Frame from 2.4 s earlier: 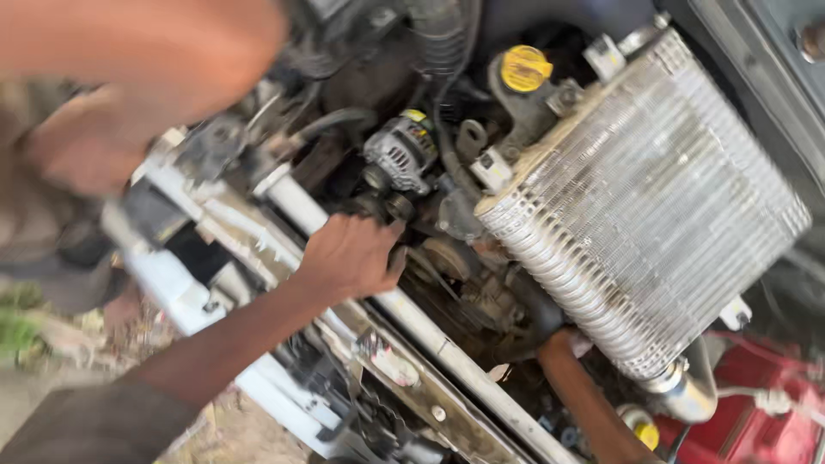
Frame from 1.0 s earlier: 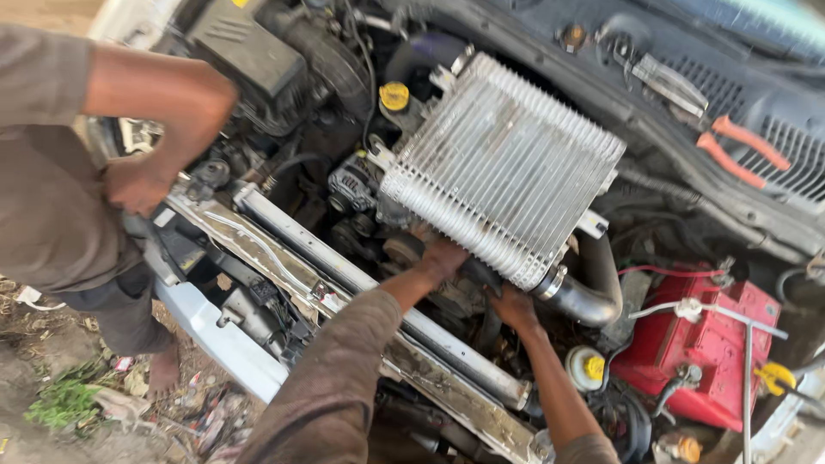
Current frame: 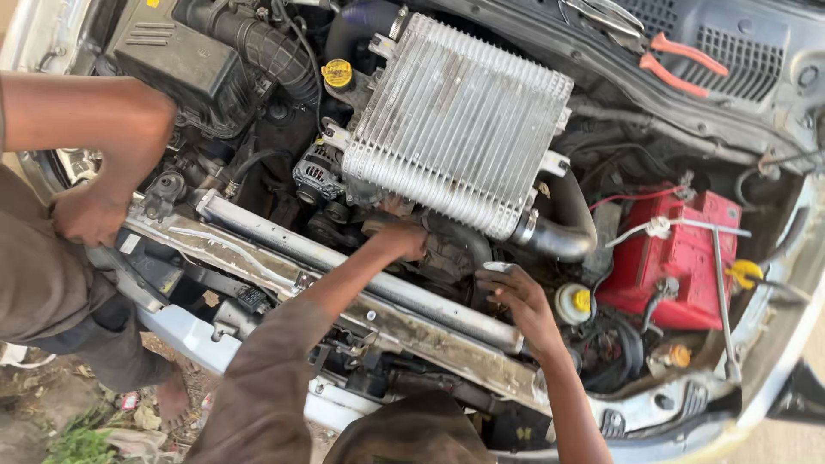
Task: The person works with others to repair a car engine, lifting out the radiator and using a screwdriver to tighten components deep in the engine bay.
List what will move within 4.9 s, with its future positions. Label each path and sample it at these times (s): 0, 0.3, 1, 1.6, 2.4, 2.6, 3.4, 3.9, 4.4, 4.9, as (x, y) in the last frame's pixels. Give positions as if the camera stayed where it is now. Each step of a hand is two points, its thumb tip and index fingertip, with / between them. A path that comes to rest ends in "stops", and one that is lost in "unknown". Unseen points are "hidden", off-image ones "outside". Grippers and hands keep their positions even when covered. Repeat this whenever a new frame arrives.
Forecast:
left hand: (417, 250)/(411, 242) (388, 286)/(388, 271) (345, 390)/(351, 383) (346, 402)/(349, 400) (341, 402)/(345, 399) (339, 402)/(342, 401) (338, 414)/(341, 411) (346, 421)/(350, 419) stops
right hand: (501, 293)/(492, 274) (499, 348)/(495, 326) (452, 428)/(444, 425) (440, 443)/(444, 405) (510, 448)/(472, 400) (506, 442)/(483, 436) (464, 431)/(463, 408) (477, 439)/(487, 414) (454, 435)/(461, 393) (504, 443)/(482, 407)

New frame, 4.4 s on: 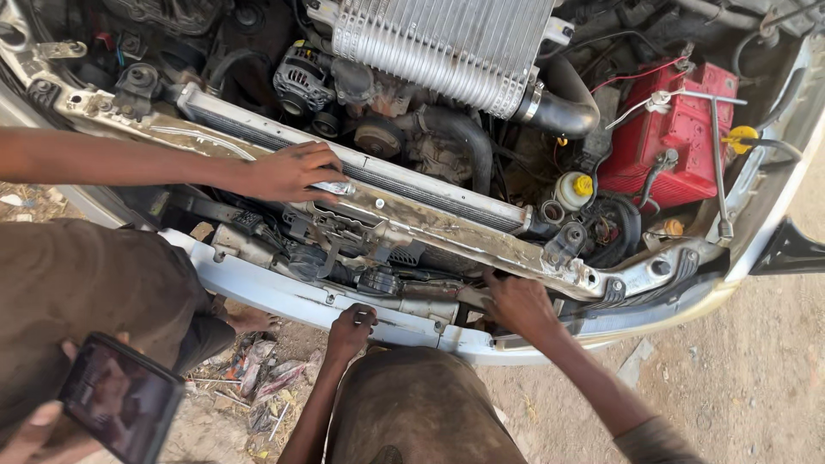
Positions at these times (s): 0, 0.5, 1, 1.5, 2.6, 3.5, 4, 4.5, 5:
left hand: (372, 313)/(373, 315) (376, 313)/(376, 313) (429, 261)/(431, 263) (415, 147)/(413, 138) (388, 131)/(380, 127) (190, 226)/(246, 233) (393, 369)/(387, 370) (254, 458)/(263, 456) (193, 418)/(200, 425)
right hand: (484, 305)/(487, 269) (536, 302)/(513, 272) (530, 285)/(517, 293) (473, 171)/(485, 156) (433, 122)/(458, 115) (674, 288)/(647, 277) (562, 261)/(546, 274) (540, 262)/(527, 278) (422, 296)/(409, 301)

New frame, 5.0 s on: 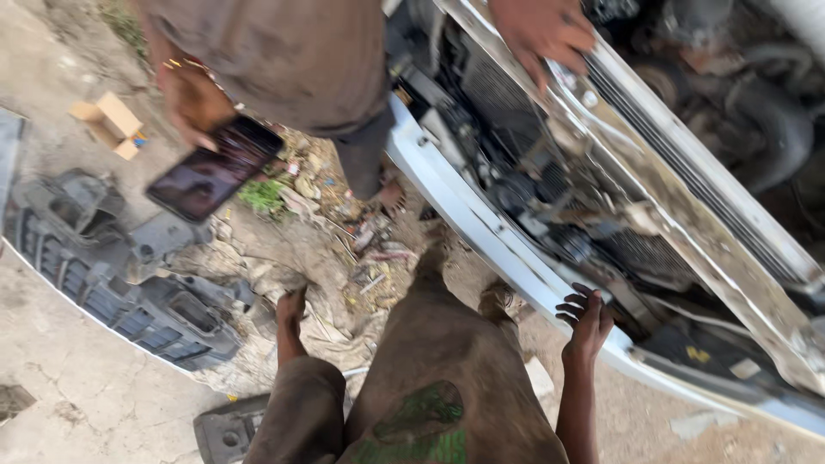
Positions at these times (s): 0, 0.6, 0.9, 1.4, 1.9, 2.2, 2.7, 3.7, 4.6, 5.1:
metal T-handle socket wrench: hidden hidden hidden hidden hidden hidden (301, 227) (415, 208) (562, 216) (592, 160)
left hand: (308, 277)/(305, 285) (271, 362)/(292, 355) (321, 390)/(335, 389) (314, 328)/(320, 327) (304, 281)/(279, 289) (287, 251)/(251, 257) (400, 209)/(393, 219) (432, 217)/(442, 225) (599, 143)/(577, 155) (608, 150)/(595, 140)
right hand: (602, 292)/(576, 288) (548, 251)/(531, 251) (524, 250)/(513, 254) (528, 266)/(503, 258) (502, 235)/(483, 235) (493, 208)/(481, 209) (403, 258)/(410, 201) (503, 284)/(507, 241) (543, 295)/(528, 287) (588, 168)/(597, 166)

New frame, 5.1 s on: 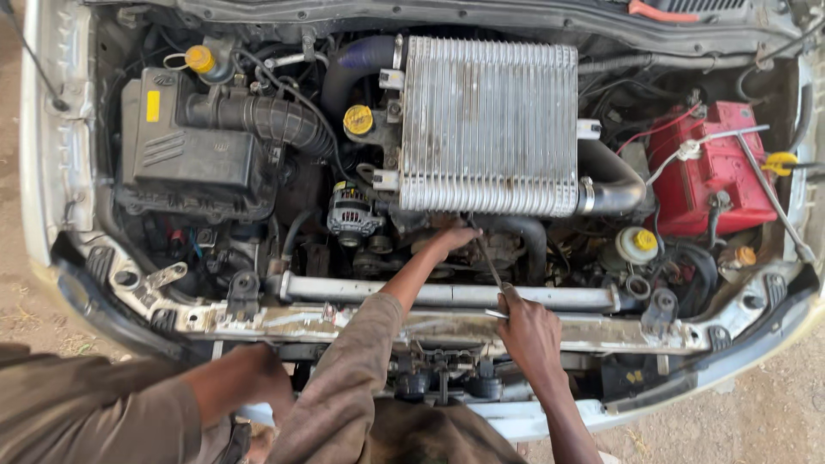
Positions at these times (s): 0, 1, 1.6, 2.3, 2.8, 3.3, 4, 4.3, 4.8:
metal T-handle socket wrench: (490, 264) (481, 262) (474, 263) (464, 269) (464, 261) (457, 265) (464, 263) (455, 276) (462, 268)
left hand: (487, 231)/(471, 224) (481, 232)/(482, 234) (476, 228)/(479, 230) (472, 227)/(477, 232) (474, 223)/(479, 232) (468, 217)/(471, 222) (473, 220)/(481, 227) (462, 219)/(471, 222) (464, 222)/(477, 231)
right hand: (504, 308)/(506, 297) (484, 296)/(491, 281) (472, 302)/(481, 284) (428, 316)/(484, 271) (460, 302)/(474, 276) (471, 308)/(488, 308) (457, 294)/(466, 285) (462, 299)/(513, 265) (469, 266)/(441, 259)

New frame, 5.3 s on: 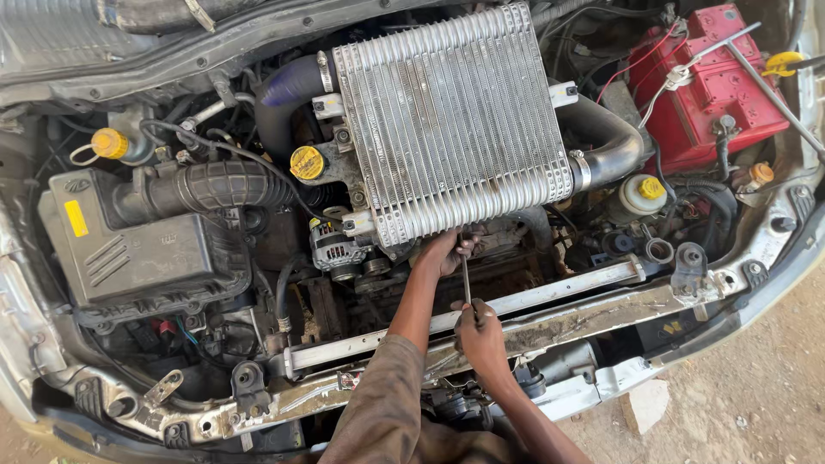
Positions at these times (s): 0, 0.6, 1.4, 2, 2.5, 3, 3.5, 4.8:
metal T-handle socket wrench: (465, 280) (468, 262) (464, 263) (471, 269) (489, 268) (482, 280) (482, 271) (470, 256)
left hand: (460, 220)/(479, 233) (456, 215)/(466, 224) (463, 227)/(470, 228) (437, 237)/(444, 233) (479, 307)/(482, 285) (457, 296)/(471, 299) (478, 292)/(482, 305) (468, 275)/(467, 279)
right hand: (466, 306)/(455, 309) (494, 310)/(476, 271) (479, 316)/(461, 288) (480, 310)/(482, 293) (531, 271)/(528, 258) (487, 222)/(485, 187) (482, 221)/(486, 191) (483, 211)/(468, 185)

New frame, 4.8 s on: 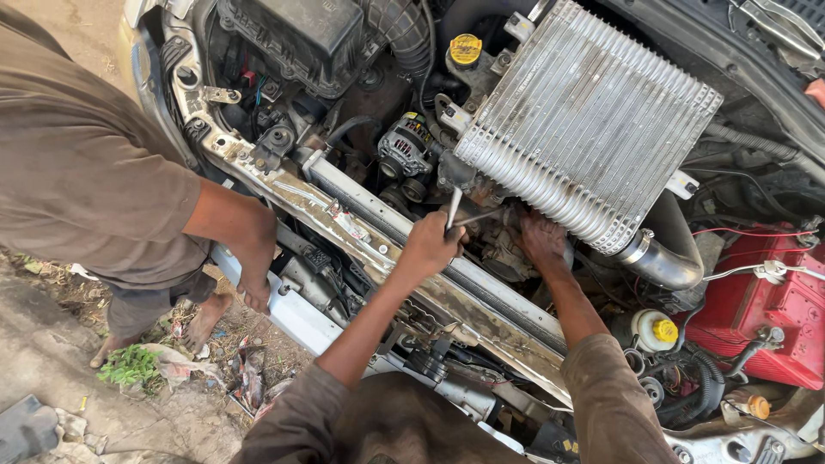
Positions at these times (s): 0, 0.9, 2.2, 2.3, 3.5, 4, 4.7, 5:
left hand: (461, 227)/(456, 233) (450, 239)/(456, 237) (434, 245)/(464, 221) (439, 247)/(461, 234) (446, 236)/(440, 219) (454, 248)/(459, 254) (431, 245)/(445, 223) (455, 216)/(447, 239)
right hand: (510, 230)/(519, 202) (513, 233)/(519, 200) (523, 228)/(517, 198) (529, 228)/(517, 200) (513, 227)/(516, 194) (527, 229)/(515, 199) (516, 232)/(520, 199) (518, 233)/(520, 200)

